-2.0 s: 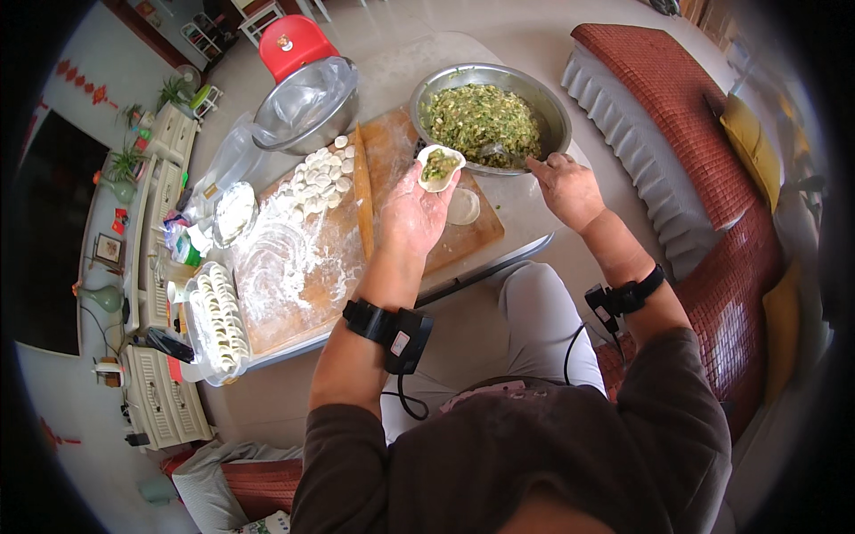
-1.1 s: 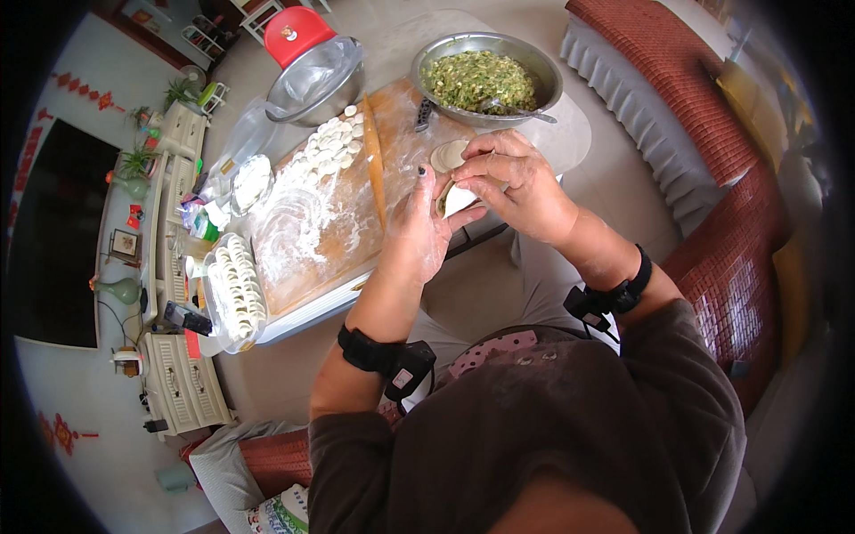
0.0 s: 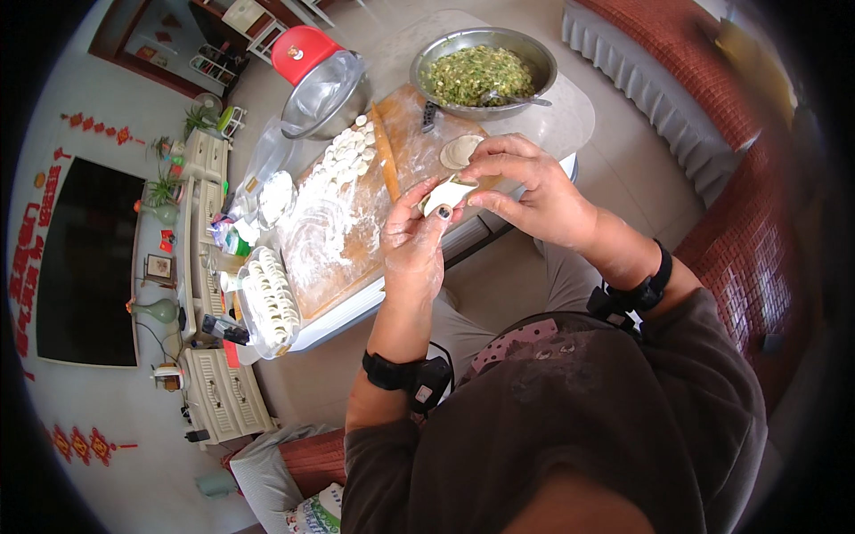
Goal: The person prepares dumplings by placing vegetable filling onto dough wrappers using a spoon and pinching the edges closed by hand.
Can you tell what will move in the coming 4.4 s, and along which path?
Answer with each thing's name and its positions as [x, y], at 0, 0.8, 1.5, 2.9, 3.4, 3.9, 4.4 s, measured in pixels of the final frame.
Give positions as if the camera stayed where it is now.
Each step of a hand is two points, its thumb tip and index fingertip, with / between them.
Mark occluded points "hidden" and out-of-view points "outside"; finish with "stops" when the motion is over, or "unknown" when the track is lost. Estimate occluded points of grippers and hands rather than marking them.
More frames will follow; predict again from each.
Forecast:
vegetable-filled dumpling: [446, 196] [453, 195] [455, 206] [465, 197] [465, 198] [467, 207] [465, 205]
left hand: [442, 208]/[431, 178] [452, 209]/[441, 183] [464, 215]/[433, 167] [456, 212]/[441, 186] [454, 206]/[450, 188] [449, 205]/[447, 195] [441, 197]/[443, 188]
right hand: [481, 197]/[471, 170] [486, 189]/[478, 174] [477, 202]/[463, 182] [479, 190]/[474, 183] [479, 191]/[474, 184] [474, 195]/[469, 190] [468, 187]/[463, 182]

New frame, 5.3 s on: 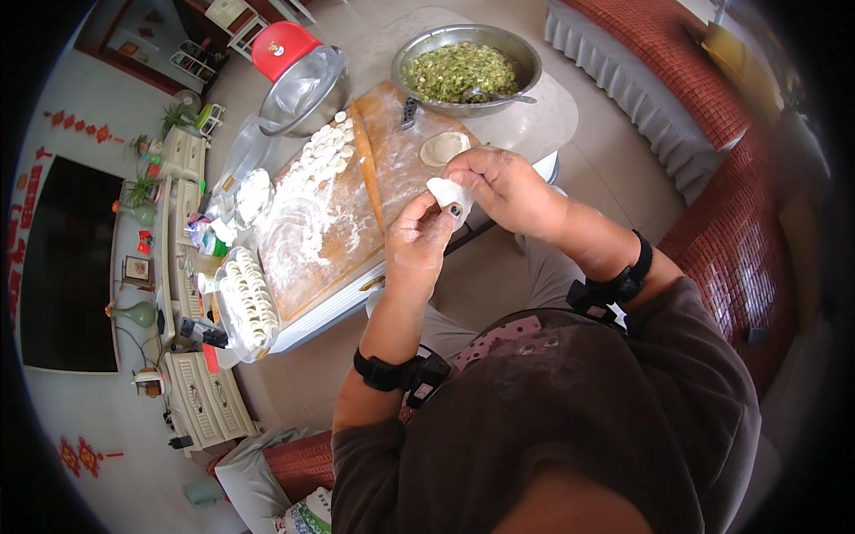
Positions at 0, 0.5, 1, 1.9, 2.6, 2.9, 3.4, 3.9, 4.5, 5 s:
vegetable-filled dumpling: [450, 198] [457, 200] [455, 202] [439, 197] [434, 193] [428, 192] [428, 191] [436, 199] [448, 206] [456, 211]
left hand: [454, 209]/[450, 188] [455, 213]/[452, 193] [452, 212]/[446, 194] [434, 201]/[436, 186] [429, 198]/[427, 184] [425, 199]/[421, 185] [424, 199]/[420, 184] [446, 205]/[430, 183] [456, 216]/[451, 188] [464, 221]/[464, 200]
right hand: [458, 181]/[455, 176] [456, 178]/[453, 177] [456, 172]/[462, 177] [458, 188]/[464, 194] [456, 199]/[455, 202] [460, 197]/[465, 207] [459, 208]/[461, 210] [453, 192]/[432, 180] [447, 195]/[432, 194] [445, 200]/[433, 200]

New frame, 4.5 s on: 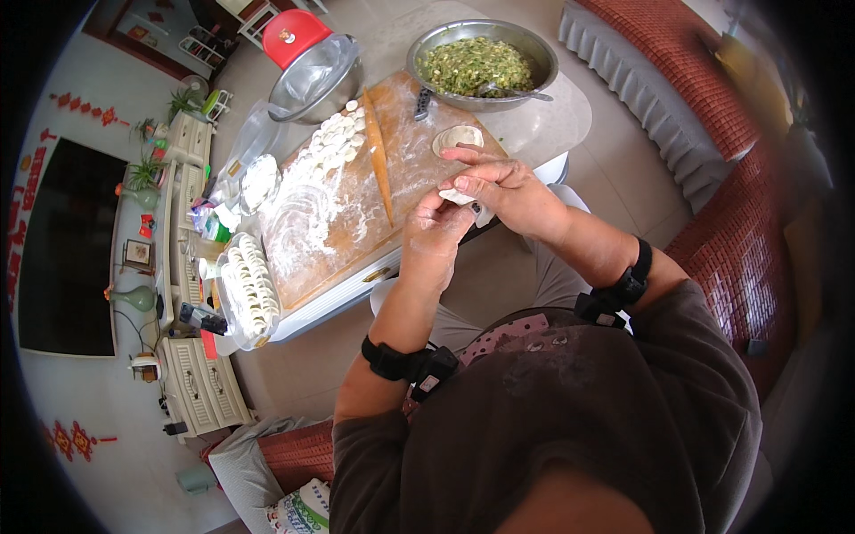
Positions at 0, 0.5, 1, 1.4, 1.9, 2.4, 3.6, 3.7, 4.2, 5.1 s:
vegetable-filled dumpling: [462, 199] [470, 205] [456, 191] [452, 189] [453, 188] [452, 186] [314, 236] [280, 267] [232, 289] [238, 279]
left hand: [469, 210]/[465, 181] [477, 214]/[477, 194] [456, 201]/[449, 176] [448, 198]/[442, 173] [427, 187]/[436, 175] [424, 188]/[434, 175] [319, 250]/[303, 233] [287, 277]/[273, 266] [234, 295]/[229, 292] [233, 285]/[226, 278]
right hand: [462, 187]/[446, 186] [459, 192]/[447, 192] [471, 183]/[465, 173] [478, 176]/[476, 177] [479, 184]/[477, 180] [478, 201]/[475, 191] [443, 200]/[415, 166] [465, 195]/[440, 164] [488, 199]/[471, 183] [481, 189]/[469, 177]

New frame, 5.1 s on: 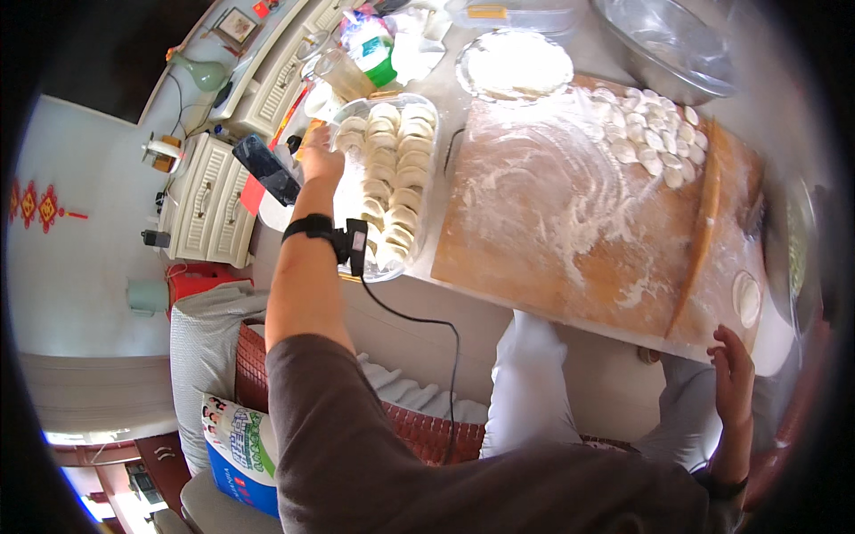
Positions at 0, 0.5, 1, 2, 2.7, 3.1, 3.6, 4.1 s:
metal spoon: [799, 325] [799, 325] [799, 325] [799, 325] [799, 325] [792, 302] [801, 275] [789, 278]
round dough wrapper: [747, 298] [747, 298] [737, 280] [754, 297] [693, 270] [720, 297] [724, 292] [727, 292]
left hand: [337, 145]/[332, 128] [511, 215]/[501, 180] [674, 304]/[675, 285] [744, 305]/[744, 271] [680, 261]/[681, 250] [713, 299]/[708, 275] [714, 278]/[716, 270] [719, 276]/[723, 269]
right hand: [722, 356]/[723, 331] [742, 307]/[747, 293] [737, 285]/[737, 279] [747, 299]/[745, 296] [743, 304]/[747, 289] [786, 329]/[795, 310] [800, 291]/[794, 290] [787, 286]/[781, 283]

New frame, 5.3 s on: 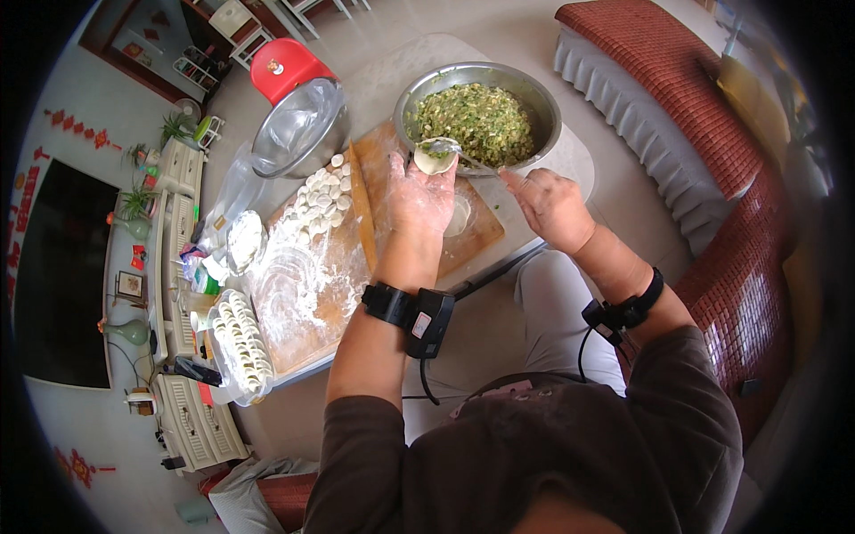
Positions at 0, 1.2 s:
metal spoon: [468, 158] [492, 136]
round dough wrapper: [434, 156] [430, 136]
left hand: [390, 155]/[428, 139] [400, 138]/[419, 122]
right hand: [519, 192]/[508, 174] [552, 172]/[532, 150]

